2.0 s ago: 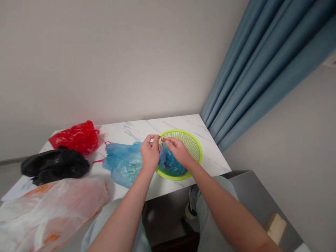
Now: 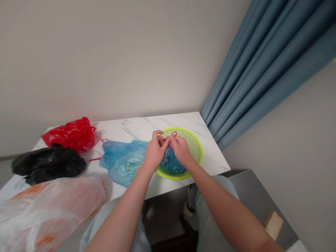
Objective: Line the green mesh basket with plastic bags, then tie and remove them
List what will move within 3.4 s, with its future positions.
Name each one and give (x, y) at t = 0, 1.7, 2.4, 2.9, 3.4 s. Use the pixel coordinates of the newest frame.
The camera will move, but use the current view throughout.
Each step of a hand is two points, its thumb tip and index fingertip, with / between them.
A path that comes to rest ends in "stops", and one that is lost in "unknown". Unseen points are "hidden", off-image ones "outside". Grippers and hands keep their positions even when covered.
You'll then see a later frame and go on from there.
left hand: (169, 139)/(165, 136) (164, 140)/(167, 138) (166, 146)/(170, 147) (169, 145)/(173, 146) (176, 149)/(180, 149)
right hand: (170, 136)/(170, 146) (170, 143)/(170, 143) (172, 151)/(168, 149) (179, 153)/(178, 147) (184, 152)/(182, 151)

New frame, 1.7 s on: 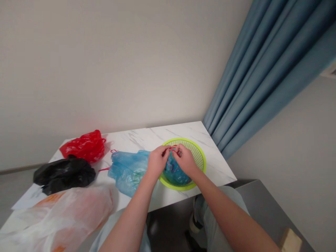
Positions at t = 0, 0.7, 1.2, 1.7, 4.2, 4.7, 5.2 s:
blue drawstring plastic bag: (175, 170) (176, 171) (177, 168) (179, 169) hidden (119, 155) (119, 155)
white plastic bag with orange print: (66, 218) (66, 218) (66, 218) (66, 218) (66, 218) (66, 218) (75, 232)
left hand: (168, 150)/(171, 148) (171, 156)/(175, 157) (173, 155)/(177, 156) (180, 158)/(184, 159) unknown
right hand: (175, 153)/(175, 153) (176, 161)/(173, 159) (183, 162)/(182, 157) (187, 162)/(186, 161) (200, 145)/(198, 146) (195, 147)/(193, 148) (194, 148)/(192, 150)

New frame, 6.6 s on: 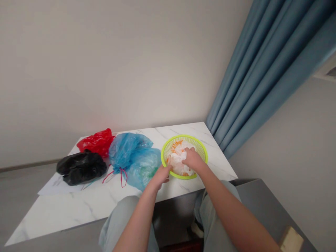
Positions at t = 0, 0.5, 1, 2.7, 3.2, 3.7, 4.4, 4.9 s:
white plastic bag with orange print: (180, 158) (183, 160) (184, 161) (176, 146) (173, 144) (176, 144) outside outside
green mesh basket: (184, 157) (191, 163) (192, 164) (179, 149) (179, 146) (161, 150) (176, 177) (176, 177)
left hand: (173, 165)/(171, 164) (174, 170)/(178, 161) (173, 170)/(178, 164) (162, 153)/(162, 148) (168, 155)/(167, 153) (165, 154)/(162, 153) outside/(184, 233) unknown
right hand: (184, 162)/(184, 152) (176, 171)/(178, 152) (177, 173)/(177, 163) (178, 146)/(179, 139) (176, 146)/(177, 135) (180, 154)/(184, 138) outside/(199, 239) outside

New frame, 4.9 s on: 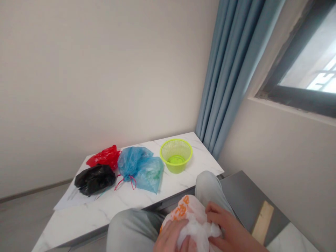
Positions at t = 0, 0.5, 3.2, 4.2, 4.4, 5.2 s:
white plastic bag with orange print: (189, 223) (191, 218) (187, 181) (176, 158) (176, 160) (175, 154)
right hand: (211, 241)/(209, 236) (237, 197)/(236, 194) (216, 176)/(214, 157) (182, 156)/(182, 156) (179, 158)/(179, 157) (187, 139)/(187, 143)

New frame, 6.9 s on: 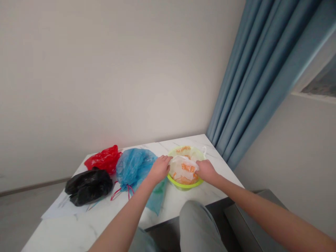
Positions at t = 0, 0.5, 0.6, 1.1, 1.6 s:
left hand: (169, 167)/(172, 160) (164, 181)/(167, 177) (164, 185)/(169, 180) (169, 186)/(171, 184) (166, 188)/(169, 186)
right hand: (197, 171)/(197, 169) (207, 187)/(208, 182) (208, 186)/(209, 187) (206, 195)/(203, 193) (208, 187)/(205, 187)

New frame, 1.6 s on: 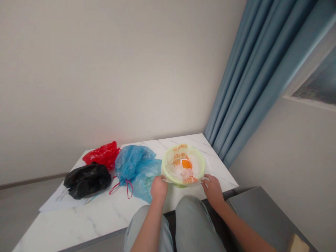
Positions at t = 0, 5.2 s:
left hand: (163, 183)/(166, 181) (182, 178)/(180, 177)
right hand: (203, 182)/(201, 182) (196, 159)/(194, 152)

